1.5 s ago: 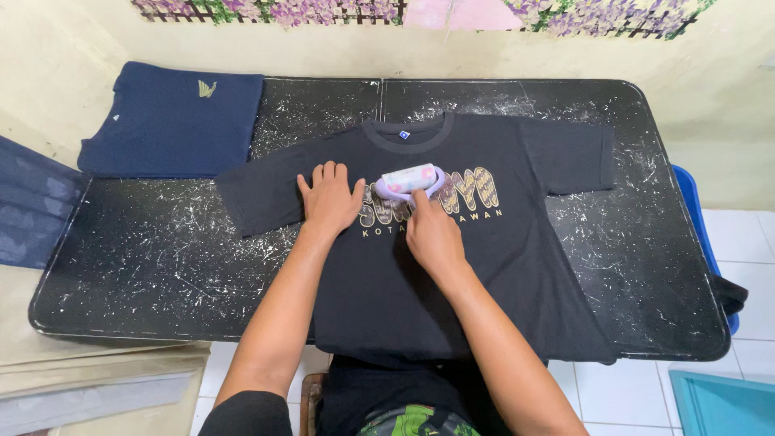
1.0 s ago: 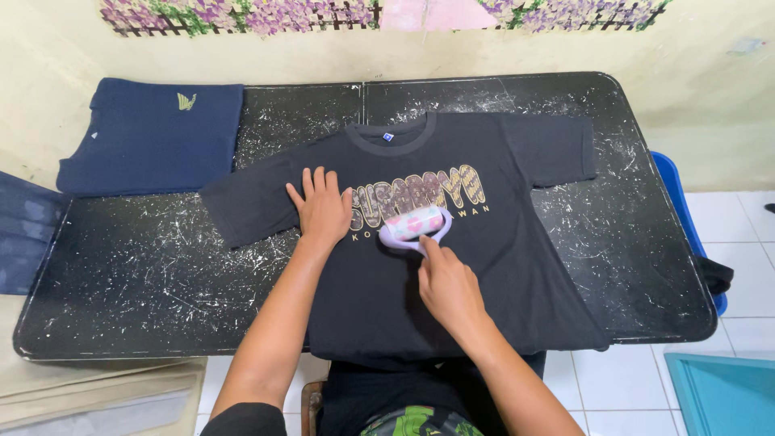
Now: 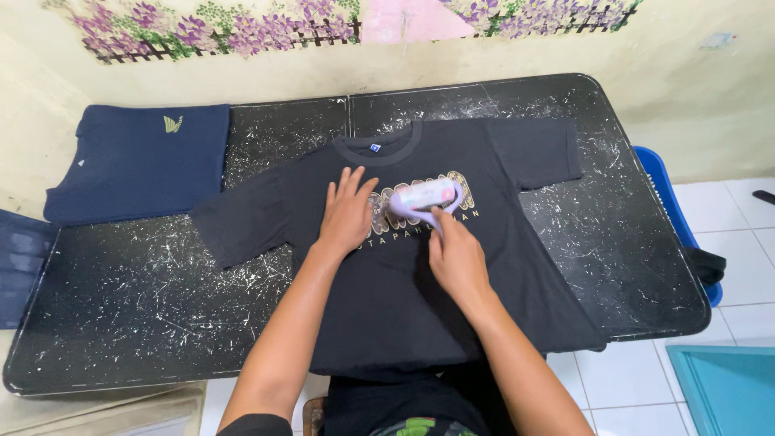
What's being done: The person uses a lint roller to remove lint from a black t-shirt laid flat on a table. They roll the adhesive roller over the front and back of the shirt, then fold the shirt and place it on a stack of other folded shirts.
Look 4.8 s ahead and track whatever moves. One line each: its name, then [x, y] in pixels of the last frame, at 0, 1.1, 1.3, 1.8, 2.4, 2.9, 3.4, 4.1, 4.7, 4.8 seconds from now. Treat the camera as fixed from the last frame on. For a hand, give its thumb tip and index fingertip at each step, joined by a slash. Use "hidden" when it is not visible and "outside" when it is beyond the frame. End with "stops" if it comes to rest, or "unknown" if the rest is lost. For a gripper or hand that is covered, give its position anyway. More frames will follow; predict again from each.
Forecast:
purple lint roller: [426, 200] [447, 206] [466, 244] [484, 185] [497, 210] [525, 252] [526, 238] [527, 242] [528, 239] [520, 225]
left hand: [367, 205]/[374, 180] [399, 210]/[409, 180] [398, 208]/[409, 176] [441, 191]/[451, 167] [442, 196]/[458, 171] [462, 198]/[464, 174] [477, 197]/[488, 176] stops
right hand: [435, 232]/[434, 210] [453, 239]/[453, 217] [475, 286]/[473, 259] [489, 214]/[491, 193] [502, 245]/[503, 221] [533, 289]/[532, 263] [538, 272]/[537, 250] [535, 277]/[534, 253] [534, 272]/[534, 248] [527, 259]/[528, 235]

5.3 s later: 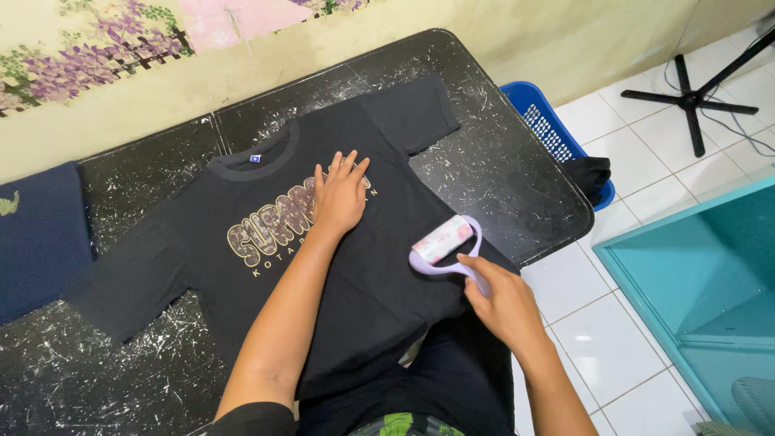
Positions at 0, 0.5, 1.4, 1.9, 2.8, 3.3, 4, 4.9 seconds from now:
purple lint roller: [446, 246] [367, 200] [327, 229] [328, 245] [312, 225] [360, 279] [372, 219] [400, 207]
left hand: [361, 182]/[365, 159] [326, 197]/[330, 183] [294, 218]/[297, 196] [280, 220]/[285, 197] [284, 219]/[282, 197] [284, 218]/[283, 196] [337, 213]/[338, 189] [360, 248]/[360, 214]
right hand: [469, 282]/[462, 254] [382, 228]/[377, 208] [345, 256]/[341, 235] [348, 274]/[340, 253] [325, 253]/[321, 235] [385, 312]/[374, 288] [391, 249]/[385, 228] [414, 239]/[409, 214]

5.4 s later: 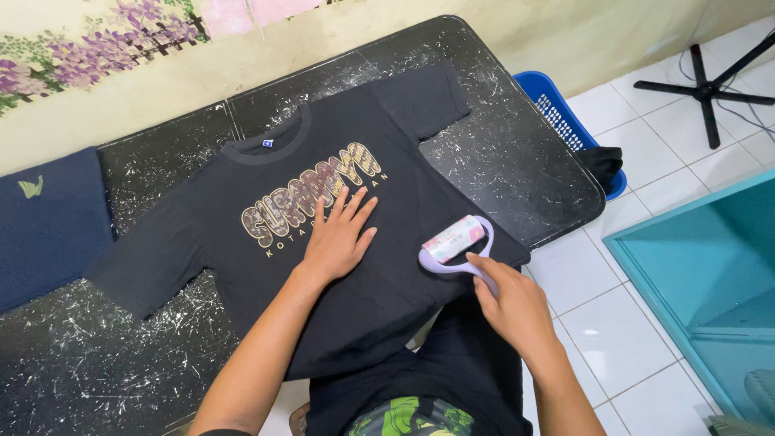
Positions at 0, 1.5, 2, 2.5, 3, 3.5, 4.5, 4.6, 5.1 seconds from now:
purple lint roller: [457, 245] [439, 235] [426, 259] [349, 247] [383, 285] [388, 304] [326, 301] [296, 317] [327, 311]
left hand: [374, 231]/[374, 198] [373, 231]/[373, 198] [358, 233]/[360, 207] [312, 236]/[313, 209] [312, 235]/[313, 209] [303, 239]/[306, 213] [234, 257]/[232, 233] stops
right hand: [479, 281]/[471, 256] [461, 268]/[455, 243] [455, 301]/[447, 270] [371, 282]/[360, 256] [409, 324]/[396, 295] [413, 343]/[401, 313] [361, 296]/[329, 281] [333, 309]/[300, 299] [363, 308]/[332, 297]

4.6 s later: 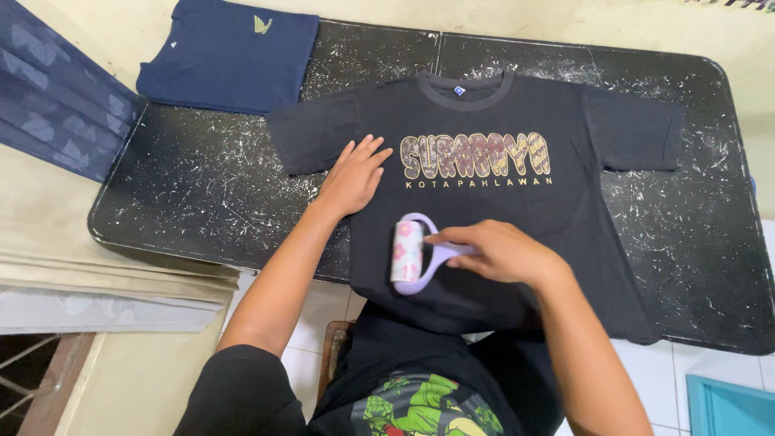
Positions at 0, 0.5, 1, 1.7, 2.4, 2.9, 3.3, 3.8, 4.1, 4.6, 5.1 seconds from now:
purple lint roller: [415, 253] [444, 265] [423, 234] [537, 98] [497, 80] [506, 12] [529, 44] [587, 152] [580, 178] [590, 177] [606, 226]
black t-shirt with Surabaya print: [475, 213] [475, 213] [475, 213] [461, 208] [454, 208] [446, 163] [453, 161] [467, 158] stops
left hand: [379, 171]/[388, 150] [378, 171]/[387, 151] [387, 163]/[389, 149] [384, 104]/[382, 78] [385, 87]/[381, 78] [383, 20]/[379, 13] [406, 72]/[397, 33] [507, 209]/[513, 166] stops
right hand: [450, 267]/[427, 240] [477, 284]/[456, 257] [457, 255]/[446, 213] [556, 111]/[554, 105] [525, 91]/[523, 81] [531, 38]/[530, 15] [550, 71]/[555, 49] [583, 192]/[597, 164] [577, 216]/[584, 192] [587, 209]/[592, 187] [610, 269]/[613, 242]

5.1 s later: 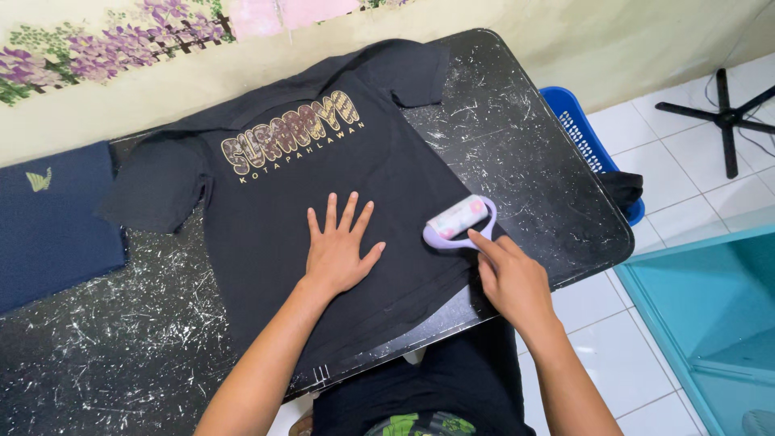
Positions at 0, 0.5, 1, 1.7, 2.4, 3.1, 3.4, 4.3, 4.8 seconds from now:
purple lint roller: [460, 223] [450, 203] [464, 227] [452, 252] [445, 273] [408, 250] [409, 285] [369, 324] [291, 245]
right hand: [482, 258]/[472, 234] [469, 237]/[460, 213] [485, 263]/[475, 235] [475, 287]/[466, 261] [471, 313]/[459, 283] [426, 286]/[418, 259] [431, 322]/[419, 293] [386, 363]/[376, 333] [303, 273]/[300, 258]

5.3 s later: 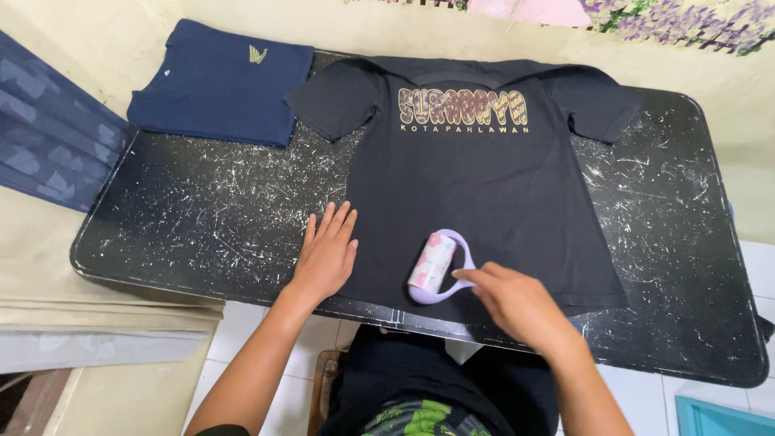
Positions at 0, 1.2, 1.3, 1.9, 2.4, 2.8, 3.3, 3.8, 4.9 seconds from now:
purple lint roller: [440, 266] [366, 251] [383, 246] [372, 182] [414, 183] [369, 180] [431, 173] [434, 172] [547, 177]
left hand: [355, 243]/[353, 211] [330, 247]/[328, 215] [338, 247]/[332, 213] [361, 262]/[367, 232] [363, 263]/[366, 234] [373, 254]/[366, 235] [394, 233]/[375, 203] [388, 237]/[369, 207] [454, 243]/[441, 202]
right hand: [476, 292]/[458, 274] [406, 261]/[381, 249] [423, 258]/[399, 245] [404, 191]/[384, 179] [444, 191]/[423, 178] [400, 187]/[380, 174] [466, 183]/[445, 168] [468, 186]/[449, 169] [570, 166]/[581, 171]

